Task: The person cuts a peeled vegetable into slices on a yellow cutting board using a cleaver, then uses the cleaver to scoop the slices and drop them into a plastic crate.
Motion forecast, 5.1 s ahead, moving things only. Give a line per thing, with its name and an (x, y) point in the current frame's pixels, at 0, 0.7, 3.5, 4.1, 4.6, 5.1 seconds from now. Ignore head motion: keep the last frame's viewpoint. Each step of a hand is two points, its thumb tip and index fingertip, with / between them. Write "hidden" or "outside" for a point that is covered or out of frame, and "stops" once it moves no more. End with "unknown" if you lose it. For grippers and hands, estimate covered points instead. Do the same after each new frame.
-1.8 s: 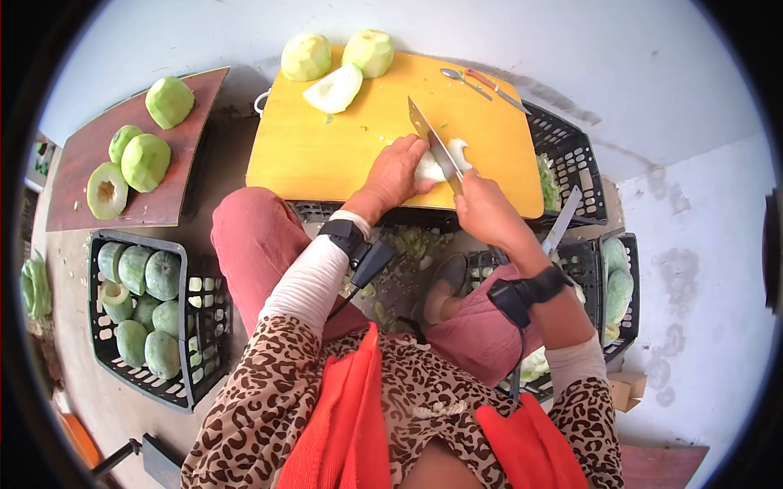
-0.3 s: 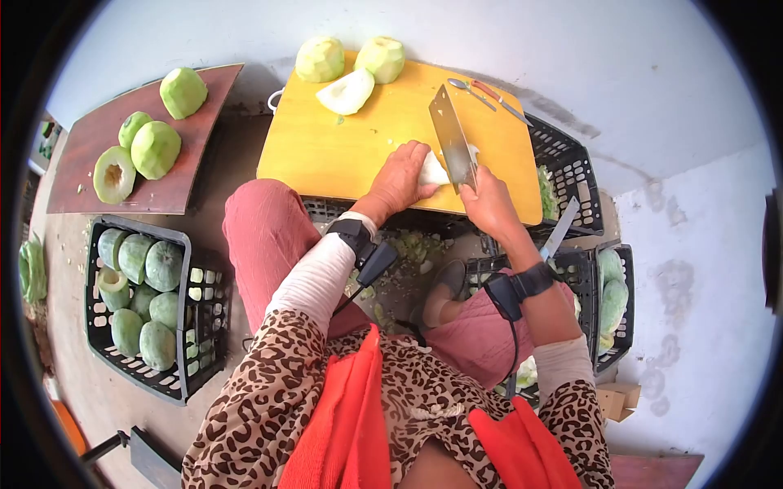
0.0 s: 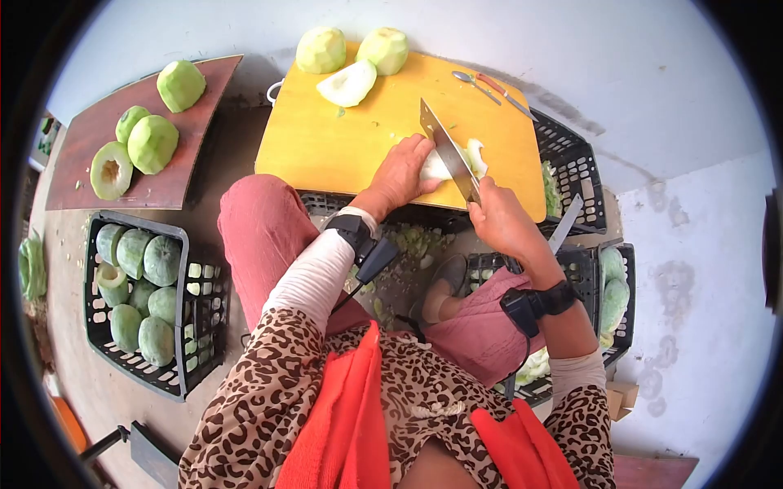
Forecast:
steel cleaver: (450, 152) (451, 130) (441, 132) (447, 131) (445, 138) (457, 141)
left hand: (433, 182)/(433, 150) (438, 182)/(429, 157) (437, 162)/(431, 157) (430, 176)/(425, 161) (436, 183)/(430, 160) (443, 192)/(436, 150)
right hand: (472, 206)/(484, 195) (463, 174)/(467, 175) (456, 174)/(464, 174) (460, 174)/(468, 174) (456, 180)/(460, 168) (444, 190)/(449, 179)

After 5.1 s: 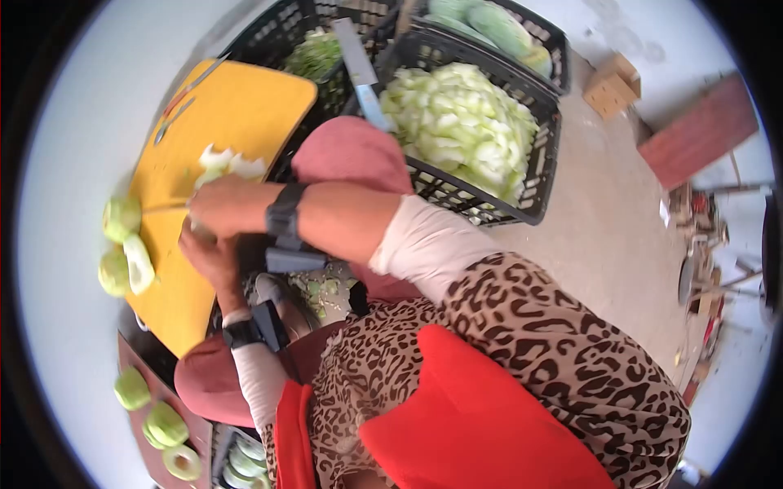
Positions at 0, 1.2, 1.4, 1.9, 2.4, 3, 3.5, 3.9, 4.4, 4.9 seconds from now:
steel cleaver: (174, 205) (182, 208) (184, 205) (184, 204) (184, 205) (180, 203) (180, 188) (173, 204) (196, 201) (206, 180)
peeled white gourd wedge: hidden hidden hidden hidden hidden hidden (202, 222) (199, 223) (196, 225) (189, 237)
bunch of white gourd slices: (230, 165) (230, 165) (230, 165) (230, 165) (230, 165) (230, 165) (230, 165) (230, 165) (230, 165) (209, 183)
right hand: (219, 226)/(211, 216) (206, 228)/(209, 213) (211, 229)/(214, 212) (214, 234)/(218, 224) (214, 235)/(220, 227) (210, 242)/(211, 232) (223, 197)/(222, 185) (225, 205)/(229, 187) (254, 204)/(246, 181) (254, 182)/(250, 163)

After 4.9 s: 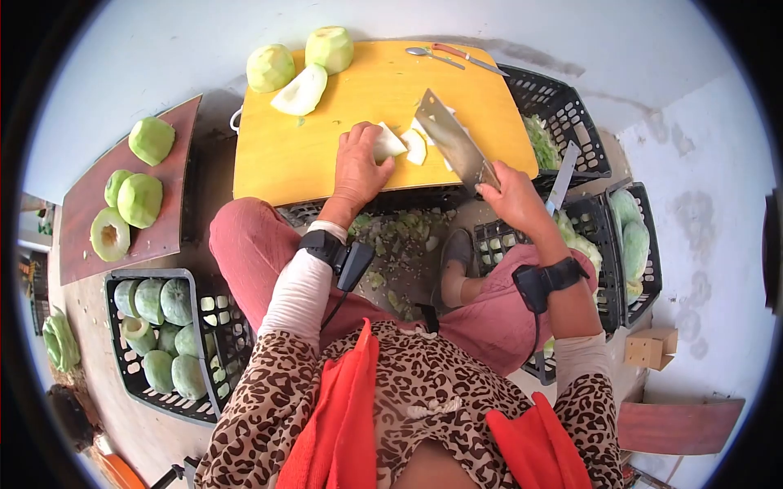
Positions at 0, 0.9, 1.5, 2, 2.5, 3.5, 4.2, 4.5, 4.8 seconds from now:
steel cleaver: (454, 141) (455, 131) (414, 138) (399, 126) (403, 114) (396, 114) (397, 112) (391, 121) (387, 124)
bunch of white gourd slices: (431, 134) (461, 124) (448, 126) stops
right hand: (480, 187)/(489, 174) (473, 179)/(484, 170) (446, 194)/(461, 185) (428, 175)/(440, 168) (427, 168)/(440, 159) (425, 167)/(438, 160) (420, 159)/(431, 151) (425, 175)/(439, 163) (415, 171)/(429, 161)

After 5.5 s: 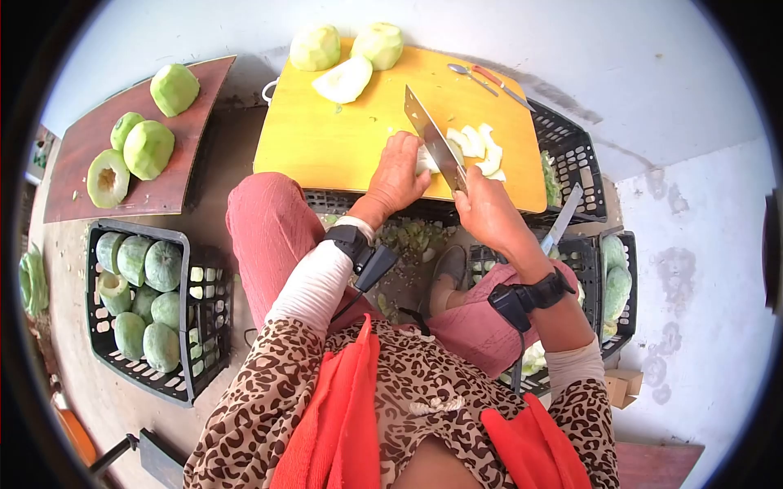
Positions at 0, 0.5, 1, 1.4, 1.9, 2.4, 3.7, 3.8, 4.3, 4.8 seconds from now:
steel cleaver: (436, 139) (423, 128) (430, 142) (421, 133) (416, 123) (425, 139) (427, 139) (424, 142) (421, 120) (420, 140)
left hand: (424, 172)/(420, 143) (421, 172)/(419, 145) (419, 171)/(416, 146) (422, 170)/(419, 147) (418, 174)/(414, 152) (414, 169)/(409, 147) (415, 167)/(410, 151) stops
right hand: (457, 195)/(471, 186) (440, 179)/(452, 173) (456, 197)/(467, 190) (441, 186)/(452, 181) (435, 178)/(445, 174) (448, 192)/(461, 185) (449, 196)/(462, 189) (447, 198)/(461, 190) (431, 169)/(442, 163) (442, 195)/(455, 189)

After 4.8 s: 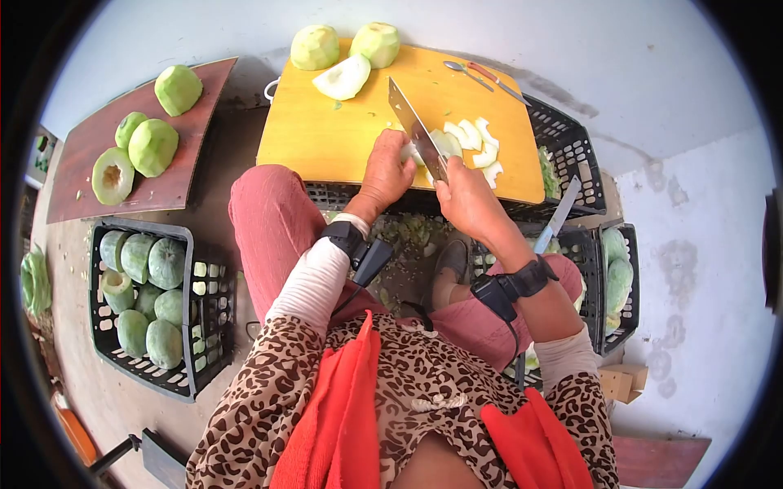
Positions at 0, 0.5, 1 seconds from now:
steel cleaver: (417, 131) (402, 116) (418, 109)
right hand: (439, 183)/(453, 177) (426, 171)/(432, 164) (434, 163)/(448, 156)

